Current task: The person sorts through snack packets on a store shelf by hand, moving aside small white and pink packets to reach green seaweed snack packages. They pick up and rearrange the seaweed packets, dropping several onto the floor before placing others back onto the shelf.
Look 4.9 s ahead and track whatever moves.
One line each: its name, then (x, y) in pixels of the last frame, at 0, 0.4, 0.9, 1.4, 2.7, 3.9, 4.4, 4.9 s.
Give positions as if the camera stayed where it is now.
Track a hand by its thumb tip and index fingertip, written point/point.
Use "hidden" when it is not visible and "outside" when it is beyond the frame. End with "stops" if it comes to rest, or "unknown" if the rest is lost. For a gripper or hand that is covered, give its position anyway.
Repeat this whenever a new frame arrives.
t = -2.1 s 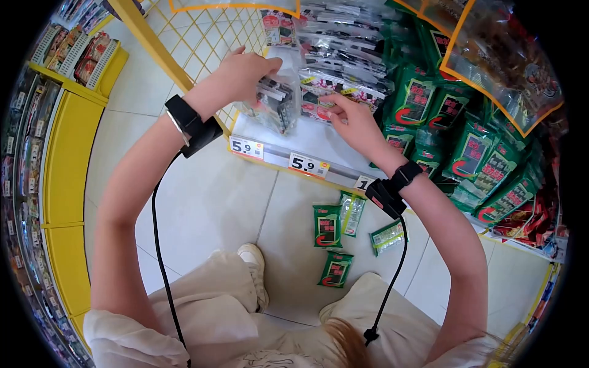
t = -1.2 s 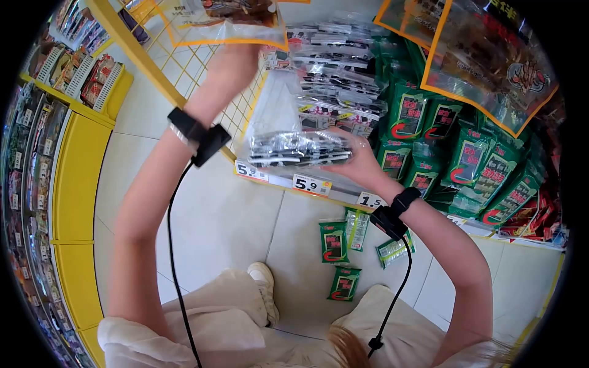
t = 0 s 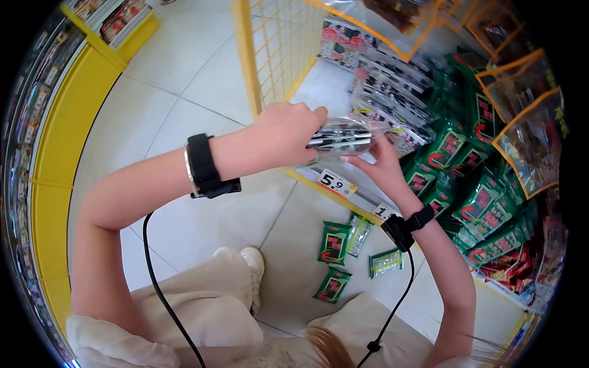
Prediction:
bunch of white and pink snack packets: (339, 139) (320, 122) (325, 77) (325, 69) (333, 57) (353, 73) (350, 55) (350, 55)
left hand: (314, 148)/(318, 123) (315, 142)/(311, 115) (335, 75)/(321, 50) (332, 70)/(333, 35) (349, 40)/(368, 40) (372, 65)/(395, 48) (382, 145)/(413, 138) (346, 257)/(360, 242)
right hand: (349, 154)/(360, 127) (358, 160)/(370, 119) (383, 159)/(389, 129) (387, 163)/(390, 135) (379, 165)/(377, 141) (392, 142)/(393, 119) (439, 170)/(433, 165) (441, 248)/(436, 245)

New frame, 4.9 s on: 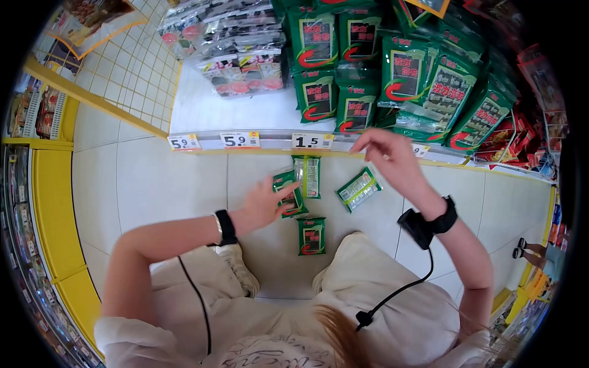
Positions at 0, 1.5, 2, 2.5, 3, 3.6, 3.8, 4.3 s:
green seaweed packet: (290, 194) (321, 144) (313, 92) (314, 100) (311, 93) (311, 100) stops
left hand: (290, 204)/(296, 182) (320, 143)/(305, 106) (320, 99)/(292, 65) (320, 122)/(316, 75) (314, 114)/(312, 68) (310, 195)/(313, 171) (318, 192)/(305, 164) (311, 201)/(309, 179)
right hand: (371, 146)/(359, 146) (309, 185)/(316, 137) (345, 144)/(345, 129) (349, 138)/(344, 124) (344, 126)/(341, 110) (351, 133)/(345, 123) (348, 137)/(342, 128) (352, 138)/(344, 130)

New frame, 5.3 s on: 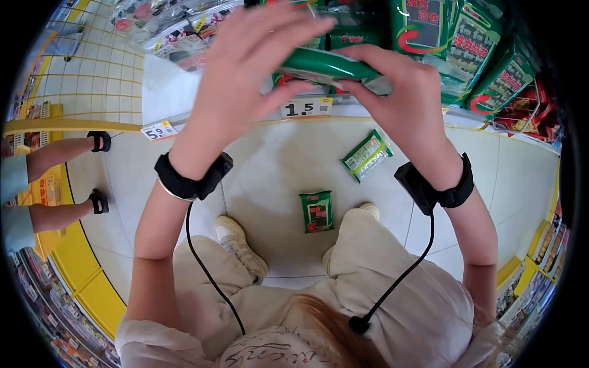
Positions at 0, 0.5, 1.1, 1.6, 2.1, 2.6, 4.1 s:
green seaweed packet: (324, 66) (297, 49) (301, 59) (308, 59) (306, 62) (308, 60) (300, 70)
green seaweed packet: (317, 212) (317, 212) (317, 212) (317, 212) (317, 212) (317, 212) (355, 143)
left hand: (306, 77)/(317, 24) (284, 46)/(277, 36) (300, 77)/(277, 57) (315, 85)/(345, 50) (317, 89)/(331, 47) (313, 79)/(334, 49) (353, 157)/(350, 89)
right hand: (349, 78)/(347, 47) (343, 89)/(331, 62) (330, 99)/(316, 76) (329, 106)/(318, 88) (359, 106)/(349, 93) (314, 206)/(308, 181) (387, 107)/(395, 101)

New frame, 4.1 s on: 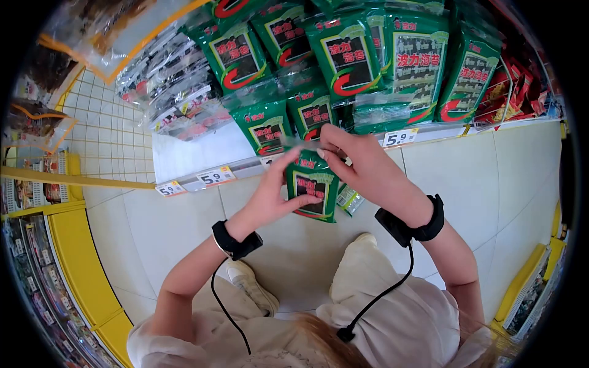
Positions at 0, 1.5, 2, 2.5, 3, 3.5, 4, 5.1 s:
green seaweed packet: (312, 187) (282, 48) (243, 50) (231, 56) (235, 51) (235, 58) (235, 58) hidden
green seaweed packet: (351, 199) (351, 199) (351, 199) (351, 199) (351, 199) (351, 199) (350, 191) (240, 84)
left hand: (314, 198)/(297, 145) (292, 50)/(276, 22) (303, 56)/(289, 23) (291, 60)/(269, 17) (285, 64)/(286, 32) (359, 209)/(367, 186) (355, 199)/(366, 177) (243, 84)/(231, 69)
right hand: (325, 153)/(332, 146) (385, 133)/(382, 120) (385, 134)/(381, 121) (385, 137)/(381, 122) (386, 138)/(381, 128) (392, 137)/(384, 132) (379, 144)/(371, 139) (389, 161)/(378, 150)

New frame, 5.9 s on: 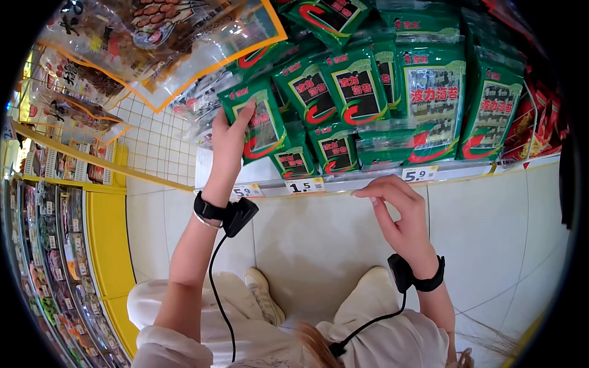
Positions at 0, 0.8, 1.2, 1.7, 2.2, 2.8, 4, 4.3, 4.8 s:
green seaweed packet: (255, 118) (265, 102) stops
green seaweed packet: (259, 52) (259, 52) (259, 52) (263, 30) (262, 23) (244, 30) (203, 113) (295, 174) (322, 187)
left hand: (249, 103)/(250, 100) (258, 81)/(215, 69) (257, 87)/(205, 70) (291, 55)/(260, 20) (275, 43)/(258, 12) (201, 62)/(189, 51) (200, 136)/(180, 97) (287, 215)/(266, 147) (324, 208)/(332, 177)
right hand: (378, 196)/(363, 190) (369, 201)/(356, 193) (371, 197)/(359, 191) (379, 188)/(369, 181) (381, 184)/(371, 177) (379, 189)/(368, 183) (376, 183)/(363, 174) (332, 215)/(325, 202) (350, 201)/(353, 185)

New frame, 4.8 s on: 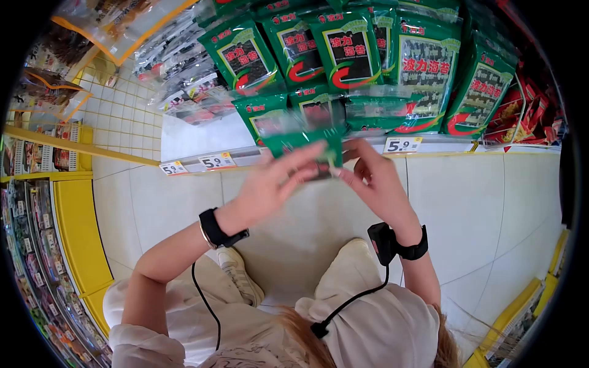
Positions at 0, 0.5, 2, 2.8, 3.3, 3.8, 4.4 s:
green seaweed packet: (308, 152) (316, 115) (320, 112) (320, 118) stops
green seaweed packet: outside outside outside outside outside outside (298, 19)
left hand: (310, 175)/(320, 142) (309, 128)/(328, 103) (299, 131)/(324, 98) (311, 80)/(294, 63) outside (266, 16)/(273, 43) (253, 66)/(261, 57)
right hand: (339, 168)/(342, 151) (343, 161)/(343, 156) (327, 152)/(322, 131) (328, 153)/(324, 130) (332, 153)/(324, 131) (383, 99)/(370, 77) outside

